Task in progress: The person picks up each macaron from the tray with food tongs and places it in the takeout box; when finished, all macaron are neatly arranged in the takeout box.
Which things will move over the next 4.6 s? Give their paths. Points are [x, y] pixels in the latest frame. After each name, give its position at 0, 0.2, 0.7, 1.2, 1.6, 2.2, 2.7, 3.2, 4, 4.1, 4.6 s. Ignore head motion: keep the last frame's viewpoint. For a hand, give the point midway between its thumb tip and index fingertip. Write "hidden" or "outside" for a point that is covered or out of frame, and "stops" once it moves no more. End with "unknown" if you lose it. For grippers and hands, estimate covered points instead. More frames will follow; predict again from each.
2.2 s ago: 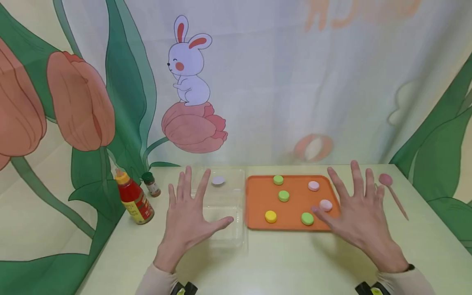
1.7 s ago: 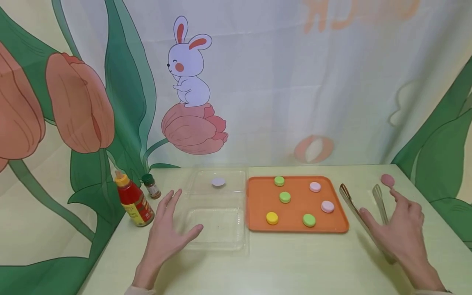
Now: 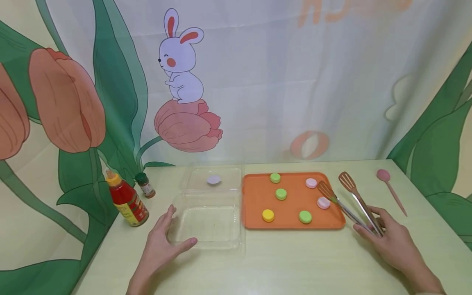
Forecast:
metal food tongs: [355, 210] [350, 213] [349, 218] [349, 219] [349, 218] [347, 215] [336, 210] [281, 201] [226, 206] [223, 209] [216, 210]
pink macaron: [324, 202] [324, 202] [324, 202] [325, 201] [326, 199] [326, 196] [312, 191] [255, 186] [201, 203] [199, 207] [194, 210]
right hand: [350, 211] [347, 215] [346, 222] [346, 223] [346, 224] [347, 221] [337, 220] [288, 209] [237, 209] [233, 210] [223, 210]

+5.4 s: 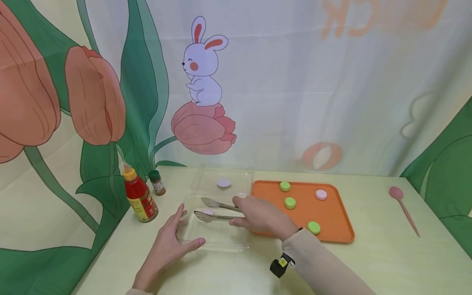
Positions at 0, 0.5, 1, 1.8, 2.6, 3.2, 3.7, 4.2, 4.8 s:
metal food tongs: [228, 213] [235, 197] [274, 180] [311, 208] [313, 215] [313, 211] [303, 199] [275, 195] [250, 212]
green macaron: [290, 202] [290, 202] [290, 202] [290, 202] [291, 202] [293, 198] [281, 184] [251, 182] [228, 205]
right hand: [234, 213] [245, 202] [277, 192] [312, 213] [313, 220] [315, 219] [304, 210] [279, 205] [258, 215]

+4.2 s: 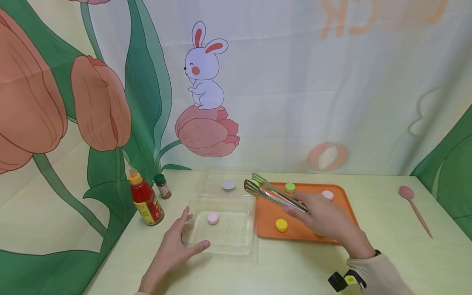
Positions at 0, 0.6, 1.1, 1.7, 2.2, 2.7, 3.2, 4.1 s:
metal food tongs: [279, 197] [254, 214] [249, 218] [249, 218] [256, 208] [278, 191] [323, 179] [368, 191]
green macaron: [255, 184] [232, 207] [229, 214] [231, 220] stops
right hand: [284, 206] [262, 217] [257, 221] [256, 222] [264, 216] [283, 203] [323, 192] [362, 196]

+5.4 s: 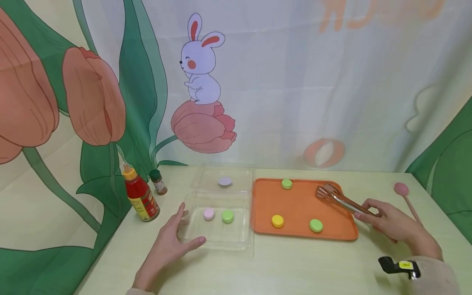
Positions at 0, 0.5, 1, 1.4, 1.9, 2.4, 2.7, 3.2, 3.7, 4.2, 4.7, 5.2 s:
metal food tongs: [350, 204] [350, 199] [330, 187] [302, 192] [272, 208] [257, 210] [256, 209] [256, 210] [257, 210] [271, 196] [310, 198] [312, 222]
pink macaron: [326, 192] [327, 187] [306, 172] [276, 180] [245, 201] [237, 214] [237, 213] [238, 214] stops
right hand: [347, 209] [348, 207] [333, 197] [310, 201] [282, 211] [268, 208] [264, 208] [262, 209] [264, 209] [277, 197] [313, 204] [315, 231]

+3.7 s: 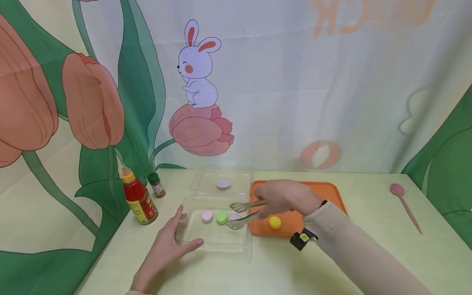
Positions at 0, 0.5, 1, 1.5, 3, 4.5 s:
metal food tongs: [254, 211] [267, 197] [306, 199] [308, 223] [301, 234] [281, 212]
yellow macaron: [274, 223] [274, 223] [274, 223] [274, 223] [276, 219] [256, 193]
right hand: [261, 209] [273, 198] [309, 204] [311, 231] [303, 239] [287, 224]

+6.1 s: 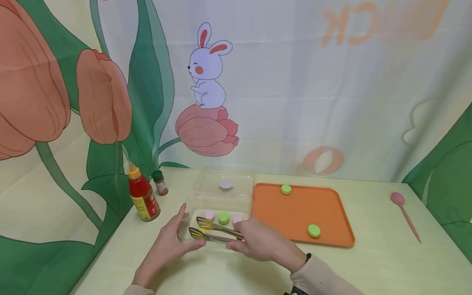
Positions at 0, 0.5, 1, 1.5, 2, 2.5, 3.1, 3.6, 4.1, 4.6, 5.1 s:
metal food tongs: [222, 234] [226, 229] [247, 200] [290, 174] [306, 179] [302, 195] [302, 202] [302, 201] [301, 201] [301, 198] [303, 186]
green macaron: [286, 189] [286, 189] [286, 189] [286, 189] [286, 189] [286, 189] [286, 189] [286, 188] [287, 188] [285, 185] [285, 170]
right hand: [232, 237] [236, 233] [256, 214] [290, 189] [304, 188] [301, 202] [301, 209] [299, 209] [301, 209] [301, 208] [303, 199]

